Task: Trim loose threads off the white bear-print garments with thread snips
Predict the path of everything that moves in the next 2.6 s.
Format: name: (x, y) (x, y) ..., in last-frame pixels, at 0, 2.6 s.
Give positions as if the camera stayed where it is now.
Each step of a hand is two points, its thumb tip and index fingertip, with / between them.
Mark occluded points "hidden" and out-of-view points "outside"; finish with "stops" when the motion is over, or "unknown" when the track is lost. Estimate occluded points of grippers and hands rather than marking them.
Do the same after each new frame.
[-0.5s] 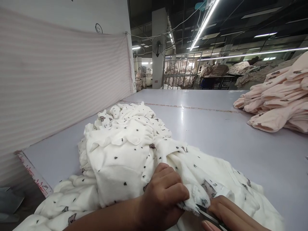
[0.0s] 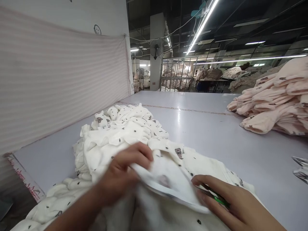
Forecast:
white bear-print garment: (159, 183) (148, 175)
left hand: (143, 169)/(146, 177) (138, 165)/(143, 163)

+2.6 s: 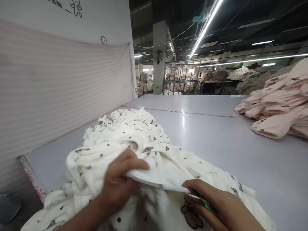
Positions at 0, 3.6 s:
white bear-print garment: (149, 180) (153, 193)
left hand: (140, 169)/(144, 167) (115, 137)/(103, 157)

